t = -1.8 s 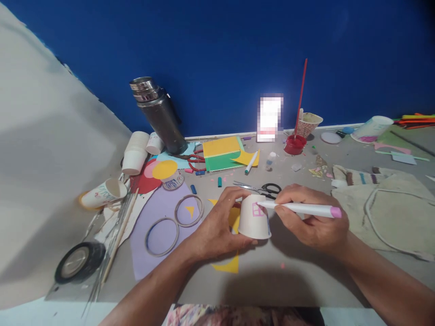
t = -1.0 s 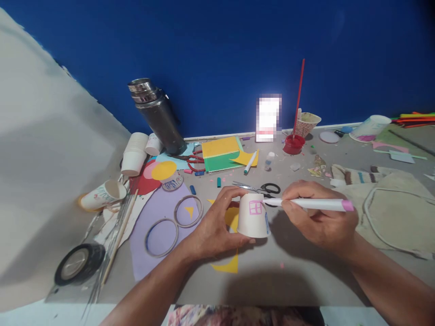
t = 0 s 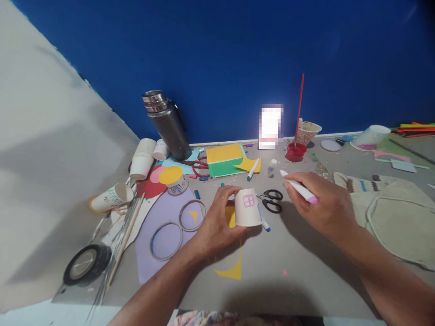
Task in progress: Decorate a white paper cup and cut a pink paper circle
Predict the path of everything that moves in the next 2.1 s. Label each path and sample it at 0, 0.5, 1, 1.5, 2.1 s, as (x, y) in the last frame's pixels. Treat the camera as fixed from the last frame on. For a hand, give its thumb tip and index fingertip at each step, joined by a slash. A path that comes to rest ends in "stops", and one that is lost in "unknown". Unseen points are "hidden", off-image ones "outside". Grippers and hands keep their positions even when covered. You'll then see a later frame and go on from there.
white paper cup with drawings: (247, 207) (241, 198) (230, 189) (219, 189) (226, 193)
white marker with pink end: (299, 187) (290, 188) (289, 197) (290, 184) (290, 184)
left hand: (254, 227)/(245, 193) (245, 218)/(233, 187) (235, 200)/(220, 180) (207, 182)/(222, 178) (217, 190)/(226, 184)
right hand: (290, 185)/(284, 180) (300, 195)/(288, 189) (290, 188)/(285, 186) (267, 203)/(265, 206) (266, 204)/(264, 208)

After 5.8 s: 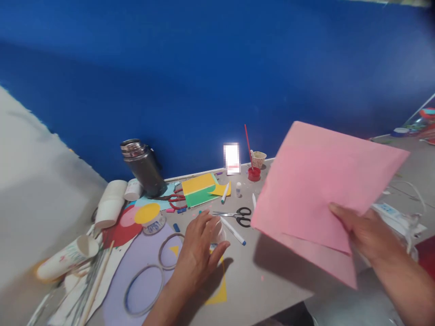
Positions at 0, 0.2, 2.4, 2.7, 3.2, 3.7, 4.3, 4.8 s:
white paper cup with drawings: hidden (212, 238) (212, 238) (212, 238) (212, 238) (216, 232) (214, 222) (212, 221)
pink paper sheets: (323, 195) (270, 211) (167, 308) (166, 316) (187, 314) stops
purple paper sheet: (144, 267) (144, 267) (148, 245) (153, 255) (143, 266) stops
left hand: (222, 241)/(221, 222) (193, 222)/(199, 203) (125, 271)/(139, 255) (147, 284)/(157, 279) (209, 256)/(201, 222) (216, 243)/(215, 218) (206, 236)/(208, 210) (209, 233)/(206, 211)
right hand: (335, 205)/(328, 198) (282, 208)/(275, 198) (177, 293)/(177, 286) (175, 298)/(191, 290) (255, 210)/(258, 216) (256, 202)/(255, 206) (263, 193)/(262, 196) (269, 180)/(268, 184)

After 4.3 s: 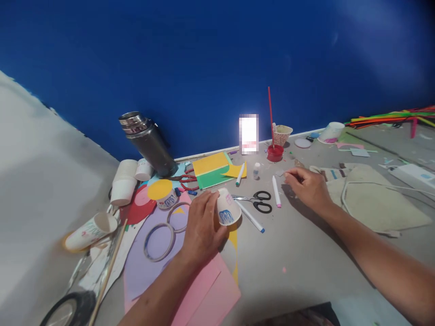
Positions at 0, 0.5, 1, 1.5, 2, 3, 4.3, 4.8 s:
white marker with green end: (241, 174) (241, 174) (248, 183) (261, 198) (260, 202) (261, 216) (267, 210) (271, 206)
left hand: (219, 219)/(220, 193) (222, 217)/(218, 194) (213, 219)/(212, 194) (224, 227)/(219, 194) (222, 228)/(221, 196) (225, 229)/(222, 197) (226, 229)/(221, 197) (230, 228)/(220, 196)
right hand: (287, 175)/(284, 179) (296, 159)/(293, 164) (238, 180)/(238, 184) (253, 193)/(263, 199) (248, 205)/(249, 204) (248, 218)/(246, 225) (254, 212)/(254, 220) (257, 208)/(257, 217)

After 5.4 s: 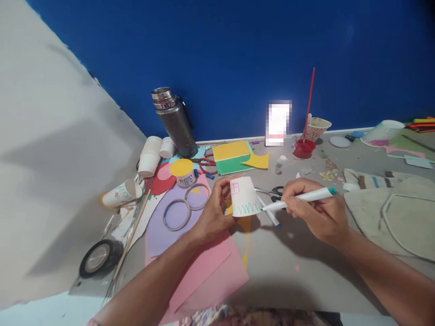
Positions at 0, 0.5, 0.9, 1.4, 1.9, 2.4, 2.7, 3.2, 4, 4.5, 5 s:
white paper cup with drawings: (245, 197) (246, 198) (247, 198) (250, 204) (245, 200) (246, 200) (245, 200) (244, 199) (243, 201) (242, 202) (246, 205)
white marker with green end: (300, 199) (298, 201) (279, 182) (267, 192) (292, 200) (289, 202) (292, 202) (294, 198) (295, 196) (295, 191) (276, 191)
left hand: (251, 218)/(236, 183) (252, 219)/(238, 183) (254, 224)/(237, 185) (254, 230)/(245, 182) (245, 218)/(241, 184) (248, 220)/(242, 185) (248, 221)/(239, 185) (252, 220)/(236, 187) (260, 228)/(232, 188) (261, 233)/(230, 186) (264, 240)/(236, 189)
right hand: (285, 194)/(286, 207) (280, 197)/(282, 210) (262, 210)/(264, 176) (255, 222)/(252, 186) (276, 207)/(272, 208) (272, 206)/(268, 208) (274, 203)/(271, 208) (278, 200)/(274, 205) (284, 195)/(277, 203) (285, 192)/(277, 200) (262, 229)/(259, 178)

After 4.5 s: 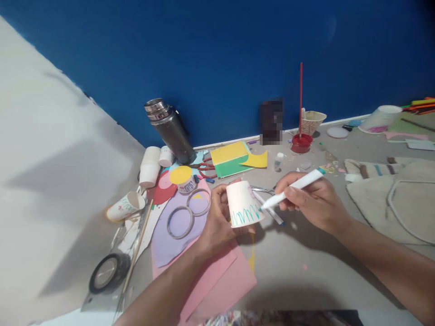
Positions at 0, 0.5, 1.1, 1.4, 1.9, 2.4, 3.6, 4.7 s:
white marker with green end: (293, 189) (275, 191) (275, 190) (299, 200) (294, 201) (296, 195) (298, 193) (288, 207)
left hand: (263, 234)/(230, 189) (267, 242)/(235, 191) (253, 225)/(243, 187) (252, 224)/(240, 188) (256, 226)/(240, 188) (257, 227)/(237, 189) (259, 229)/(240, 190) (263, 234)/(244, 186)
right hand: (282, 191)/(276, 199) (263, 231)/(256, 178) (262, 215)/(255, 179) (279, 208)/(270, 207) (272, 207)/(266, 210) (276, 200)/(270, 204) (277, 195)/(277, 204) (267, 211)/(265, 215)

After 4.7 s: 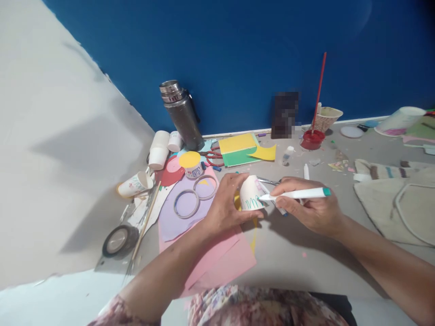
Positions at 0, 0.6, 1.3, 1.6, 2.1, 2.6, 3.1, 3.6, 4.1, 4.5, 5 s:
white paper cup with drawings: (253, 194) (253, 196) (262, 188) (260, 186) (259, 194) (254, 186) (252, 186) (254, 187) (249, 183) (249, 185) (250, 187)
white marker with green end: (296, 195) (296, 182) (281, 175) (276, 177) (275, 180) (281, 173) (302, 187) (308, 178) (311, 172) (292, 187) (296, 186)
left hand: (267, 220)/(252, 175) (269, 224)/(250, 170) (266, 221)/(251, 171) (264, 216)/(250, 165) (264, 219)/(257, 177) (258, 206)/(246, 171) (255, 204)/(247, 171) (258, 203)/(249, 171) (245, 199)/(238, 166) (248, 198)/(245, 172) (249, 201)/(247, 174)
right hand: (275, 197)/(271, 201) (280, 182)/(269, 173) (272, 207)/(268, 170) (268, 205)/(267, 171) (268, 214)/(261, 175) (271, 203)/(269, 166) (286, 190)/(274, 186) (293, 181)/(282, 185) (295, 171)/(288, 176) (274, 189)/(272, 191) (280, 187)/(277, 194)

